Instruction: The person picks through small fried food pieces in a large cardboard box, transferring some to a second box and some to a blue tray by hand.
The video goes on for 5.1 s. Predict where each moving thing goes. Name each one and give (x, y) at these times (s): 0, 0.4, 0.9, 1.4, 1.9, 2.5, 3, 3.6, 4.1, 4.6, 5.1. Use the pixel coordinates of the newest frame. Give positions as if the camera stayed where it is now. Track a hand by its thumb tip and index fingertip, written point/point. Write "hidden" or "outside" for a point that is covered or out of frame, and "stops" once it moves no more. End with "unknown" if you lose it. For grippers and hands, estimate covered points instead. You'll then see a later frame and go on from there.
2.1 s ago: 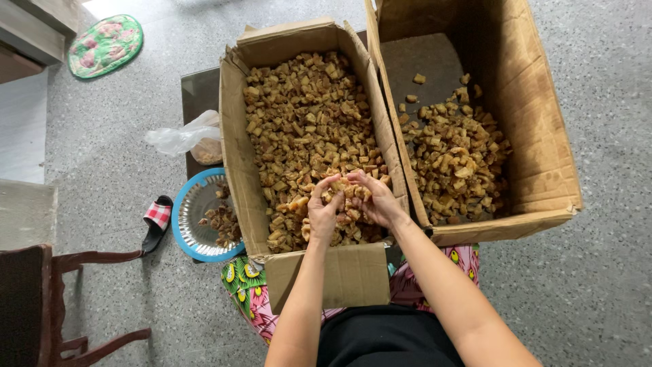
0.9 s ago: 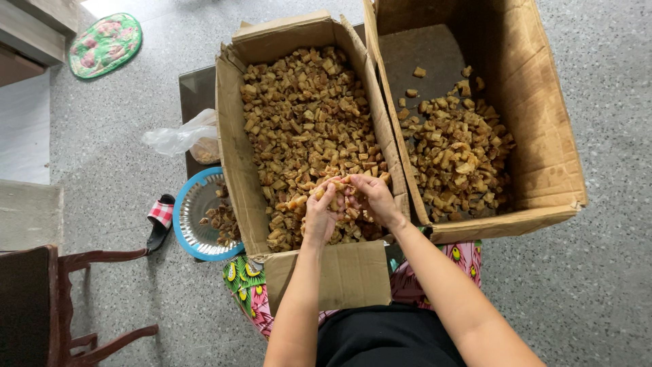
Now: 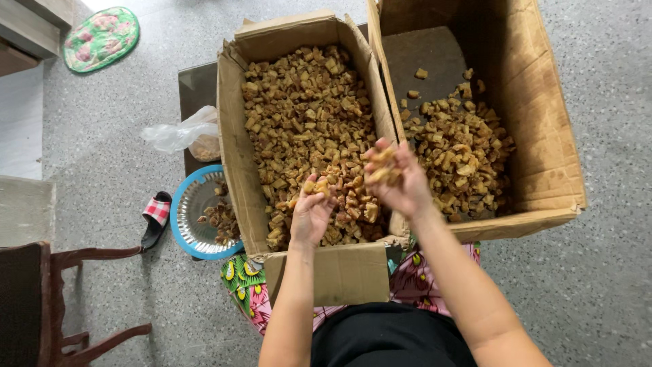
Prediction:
handful of fried food pieces: (383, 167) (449, 135) hidden hidden hidden hidden hidden hidden hidden hidden hidden
handful of fried food pieces: (317, 188) (324, 186) (335, 191) (342, 196) (339, 197) (347, 197) (345, 195) (346, 195) (345, 199) (352, 190) (428, 140)
left hand: (322, 195)/(315, 175) (315, 191)/(322, 172) (339, 196)/(335, 185) (328, 192)/(332, 187) (339, 195)/(336, 188) (343, 196)/(345, 189) (343, 201)/(340, 185) (329, 195)/(335, 187) (339, 195)/(344, 195) (354, 197)/(352, 184) (293, 197)/(291, 185)
right hand: (403, 140)/(381, 147) (457, 103)/(477, 94) (338, 192)/(339, 178) (357, 190)/(347, 186) (350, 193)/(350, 197) (354, 194)/(353, 191) (361, 188)/(356, 186) (358, 192)/(348, 186) (348, 204)/(346, 196) (373, 169)/(353, 174) (435, 117)/(428, 122)

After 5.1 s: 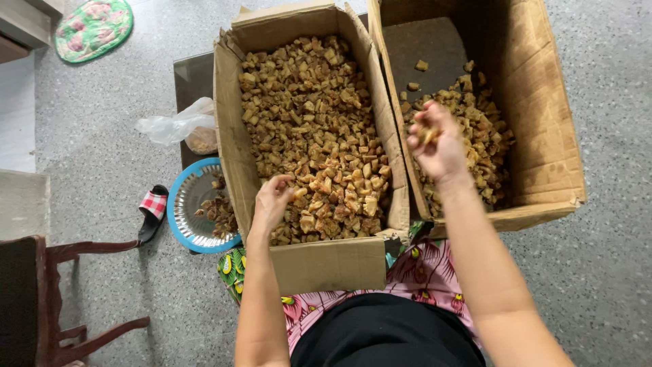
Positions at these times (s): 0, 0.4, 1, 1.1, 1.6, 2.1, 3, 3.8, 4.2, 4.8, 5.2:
handful of fried food pieces: hidden (296, 176) (335, 180) (336, 181) (337, 180) (333, 184) (363, 183) (357, 189) (361, 188) (366, 194) (428, 137)
left hand: (291, 189)/(289, 177) (294, 183)/(295, 171) (329, 187)/(334, 178) (329, 187)/(336, 179) (336, 188)/(336, 179) (322, 185)/(335, 185) (340, 196)/(345, 189) (340, 194)/(340, 181) (336, 192)/(334, 182) (355, 207)/(350, 201) (357, 200)/(355, 194)
right hand: (436, 109)/(428, 114) (444, 102)/(457, 86) (349, 182)/(341, 176) (351, 182)/(342, 176) (350, 179)/(342, 176) (351, 183)/(345, 182) (366, 167)/(360, 171) (363, 168)/(346, 170) (370, 161)/(349, 165) (363, 169)/(355, 167) (440, 110)/(426, 112)

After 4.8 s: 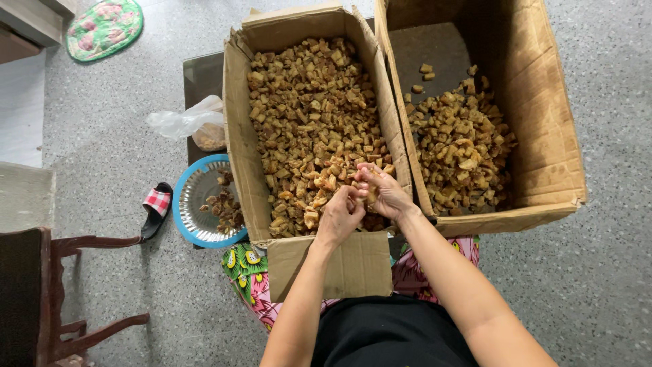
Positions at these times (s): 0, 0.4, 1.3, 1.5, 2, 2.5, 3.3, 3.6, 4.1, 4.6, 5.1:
handful of fried food pieces: (370, 192) (432, 137) hidden hidden hidden hidden hidden hidden hidden hidden hidden
handful of fried food pieces: hidden hidden (340, 180) (345, 181) (343, 186) (346, 188) (356, 186) (407, 146) hidden hidden hidden
handful of fried food pieces: hidden hidden hidden hidden hidden hidden hidden hidden (327, 181) (348, 185) (348, 184)
left hand: (359, 205)/(354, 199) (361, 198)/(359, 192) (341, 189)/(340, 183) (337, 184)/(343, 183) (333, 186)/(328, 170) (340, 187)/(345, 189) (346, 193)/(343, 177) (296, 181)/(294, 177) (324, 181)/(320, 178) (345, 186)/(344, 179) (335, 181)/(342, 174)
right hand: (368, 167)/(360, 165) (445, 111)/(431, 112) (350, 182)/(342, 176) (351, 184)/(343, 179) (354, 186)/(346, 178) (353, 183)/(349, 188) (364, 173)/(353, 172) (419, 135)/(411, 132) (389, 153)/(385, 148) (356, 182)/(349, 184) (361, 176)/(350, 179)

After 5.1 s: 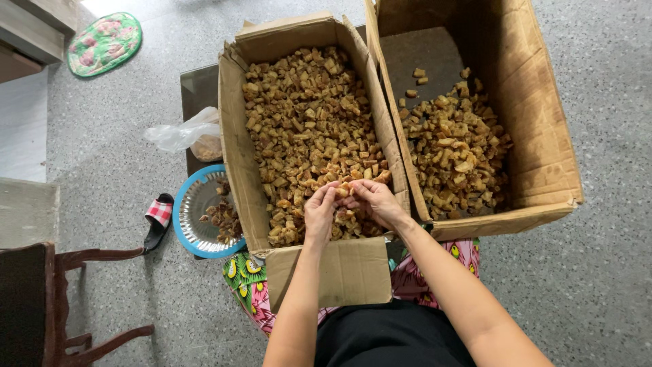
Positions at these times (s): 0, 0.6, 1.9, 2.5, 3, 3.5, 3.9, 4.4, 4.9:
handful of fried food pieces: (343, 191) (348, 193) (360, 192) (368, 190) (351, 192) (349, 196) (362, 195) (370, 190) (453, 137)
left hand: (331, 188)/(338, 181) (345, 193)/(348, 190) (363, 203)/(367, 182) (332, 168)/(320, 159) (347, 197)/(346, 179) (338, 190)/(340, 189) (333, 186)/(338, 181) (309, 181)/(309, 177) (354, 223)/(342, 194)
right hand: (357, 183)/(346, 186) (357, 187)/(352, 189) (363, 179)/(350, 178) (375, 174)/(370, 175) (353, 184)/(349, 182) (350, 189)/(344, 187) (367, 177)/(352, 174) (377, 163)/(359, 171) (455, 100)/(471, 88)

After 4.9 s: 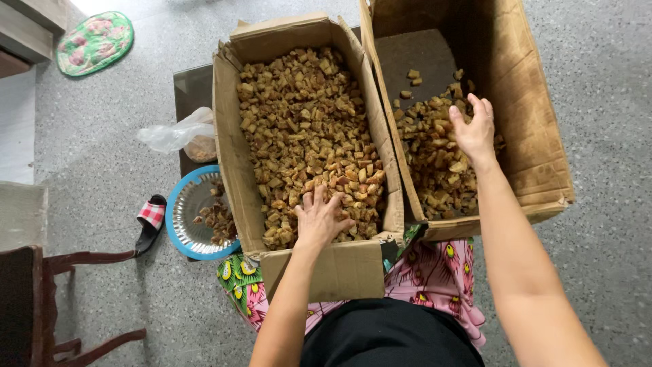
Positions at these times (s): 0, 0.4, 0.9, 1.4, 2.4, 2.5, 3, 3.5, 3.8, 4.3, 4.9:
handful of fried food pieces: hidden hidden (327, 195) (323, 190) (338, 190) (336, 190) (337, 192) (331, 192) (328, 191) (337, 184) (341, 186)
left hand: (351, 223)/(339, 194) (347, 229)/(337, 195) (317, 194)/(320, 183) (296, 189)/(299, 182) (330, 188)/(334, 182) (324, 186)/(331, 183) (320, 185)/(333, 183) (296, 183)/(314, 174) (289, 178)/(300, 170) (316, 170)/(325, 156) (324, 184)/(321, 168)
right hand: (450, 101)/(466, 90) (361, 165)/(356, 161) (349, 175)/(341, 172) (350, 171)/(336, 171) (349, 178)/(341, 181) (351, 177)/(339, 180) (351, 180)/(339, 176) (365, 166)/(341, 179) (355, 172)/(343, 186) (358, 170)/(339, 179) (363, 170)/(343, 173)

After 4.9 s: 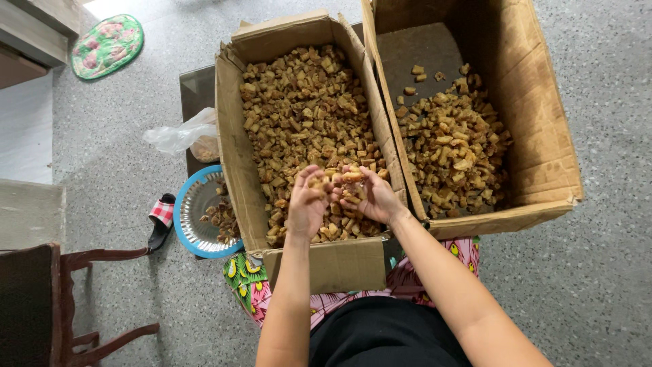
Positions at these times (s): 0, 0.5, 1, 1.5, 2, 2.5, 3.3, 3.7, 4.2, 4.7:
handful of fried food pieces: (341, 183) (361, 182) (354, 194) (352, 195) (348, 195) (357, 195) (381, 166) (433, 105) hidden hidden
handful of fried food pieces: hidden hidden hidden hidden hidden hidden (324, 202) (323, 197) (338, 189) (341, 190)
left hand: (324, 183)/(321, 166) (361, 205)/(362, 183) (351, 187)/(343, 175) (340, 186)/(336, 177) (329, 184)/(330, 179) (315, 180)/(321, 176) (318, 192)/(318, 179) (316, 191)/(320, 180) (329, 196)/(335, 182) (334, 197)/(333, 184)
right hand: (364, 167)/(343, 171) (376, 158)/(349, 164) (357, 172)/(338, 171) (352, 178)/(345, 186) (347, 184)/(342, 190) (354, 181)/(345, 178) (398, 139)/(377, 149) (471, 56)/(465, 72) (346, 192)/(339, 175) (349, 201)/(345, 187)

